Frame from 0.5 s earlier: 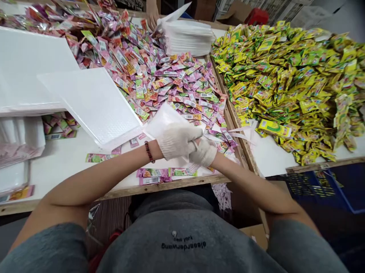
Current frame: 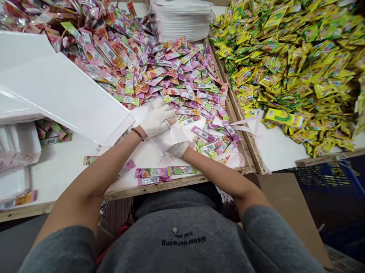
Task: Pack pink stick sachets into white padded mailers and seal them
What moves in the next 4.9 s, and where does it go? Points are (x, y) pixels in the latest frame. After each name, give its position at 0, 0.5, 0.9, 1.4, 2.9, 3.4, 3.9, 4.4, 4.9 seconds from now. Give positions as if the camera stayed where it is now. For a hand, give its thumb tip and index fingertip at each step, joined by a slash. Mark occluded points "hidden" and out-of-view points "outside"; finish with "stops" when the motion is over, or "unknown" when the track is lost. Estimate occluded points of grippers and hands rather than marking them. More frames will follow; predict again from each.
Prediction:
white padded mailer: (161, 124) (159, 122) (157, 121) (159, 119) (159, 119) (158, 117) (177, 131) hidden hidden

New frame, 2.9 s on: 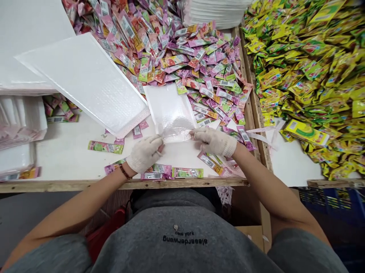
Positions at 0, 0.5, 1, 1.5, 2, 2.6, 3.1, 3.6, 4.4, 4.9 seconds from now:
white padded mailer: (170, 112) (169, 110) (188, 129) hidden hidden hidden hidden hidden hidden hidden
bunch of pale pink liner strips: (266, 135) (266, 135) (266, 135) (266, 135) (266, 135) (255, 131) (270, 137) (263, 198) hidden hidden
left hand: (163, 147)/(162, 150) (159, 131)/(154, 131) unknown
right hand: (200, 145)/(191, 144) (188, 122)/(190, 115) (199, 130)/(202, 131) (209, 123)/(205, 120) (241, 147)/(241, 150) (252, 133)/(258, 122) (270, 143)/(268, 142) (261, 200)/(263, 198) (247, 160)/(243, 160) (290, 173)/(285, 170)

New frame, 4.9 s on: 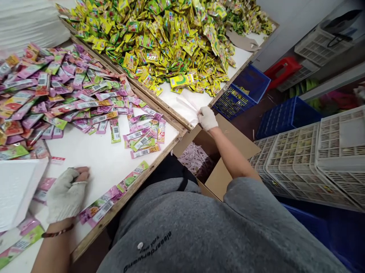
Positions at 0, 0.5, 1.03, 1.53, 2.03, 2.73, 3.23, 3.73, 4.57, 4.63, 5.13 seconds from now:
bunch of pink stick sachets: hidden hidden (139, 158) (128, 166) (140, 156) (128, 143) (126, 142) (124, 139) (108, 127) stops
left hand: (87, 173)/(88, 172) (88, 176)/(92, 174) (117, 169)/(108, 159) (102, 175)/(101, 172) (117, 181)/(112, 176) (110, 156)/(111, 149) (113, 156)/(118, 153) (111, 158)/(116, 151) (109, 138)/(105, 132) (109, 141)/(106, 135) (93, 152)/(95, 146)

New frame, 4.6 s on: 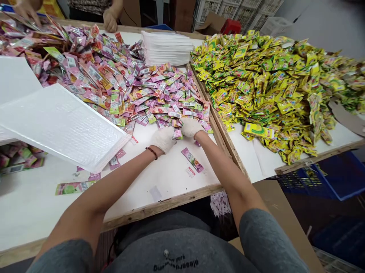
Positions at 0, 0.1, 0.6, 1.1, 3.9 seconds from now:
bunch of pink stick sachets: (177, 130) (177, 131) (182, 135) (194, 140) (173, 136)
left hand: (174, 139)/(173, 132) (172, 141)/(172, 135) (162, 145)/(165, 141) (179, 151)/(179, 145) (158, 142)/(159, 139)
right hand: (181, 128)/(178, 125) (180, 130)/(177, 127) (186, 135)/(194, 135) (200, 138)/(202, 138) (182, 143)/(180, 137)

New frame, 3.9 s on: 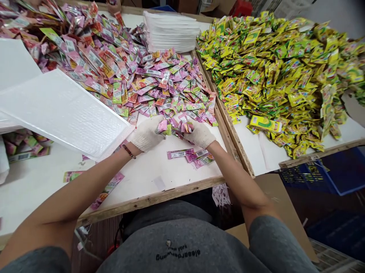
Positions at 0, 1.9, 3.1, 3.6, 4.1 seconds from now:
white padded mailer: (68, 112) (68, 112) (142, 141) (140, 141) (137, 133)
bunch of pink stick sachets: (177, 127) (172, 144) (182, 153) (173, 151) (172, 147)
left hand: (161, 133)/(162, 130) (135, 136)/(139, 134) (166, 149)/(169, 152) (166, 147)/(167, 151) (165, 143)/(167, 146)
right hand: (185, 135)/(184, 129) (164, 149)/(165, 144) (185, 160)/(184, 147) (173, 163)/(172, 152) (170, 161)/(173, 149)

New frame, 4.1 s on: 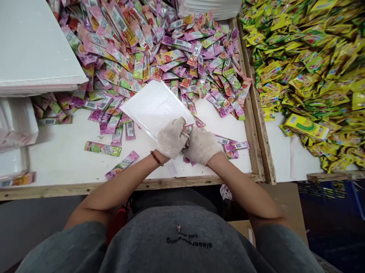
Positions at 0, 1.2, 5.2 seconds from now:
white padded mailer: (155, 112) (157, 109) (166, 119)
bunch of pink stick sachets: (188, 134) (194, 138) hidden
left hand: (181, 129)/(183, 131) (186, 133)/(187, 132) (183, 127)/(185, 119)
right hand: (183, 148)/(188, 136) (191, 137)/(190, 132) (169, 149)/(166, 148)

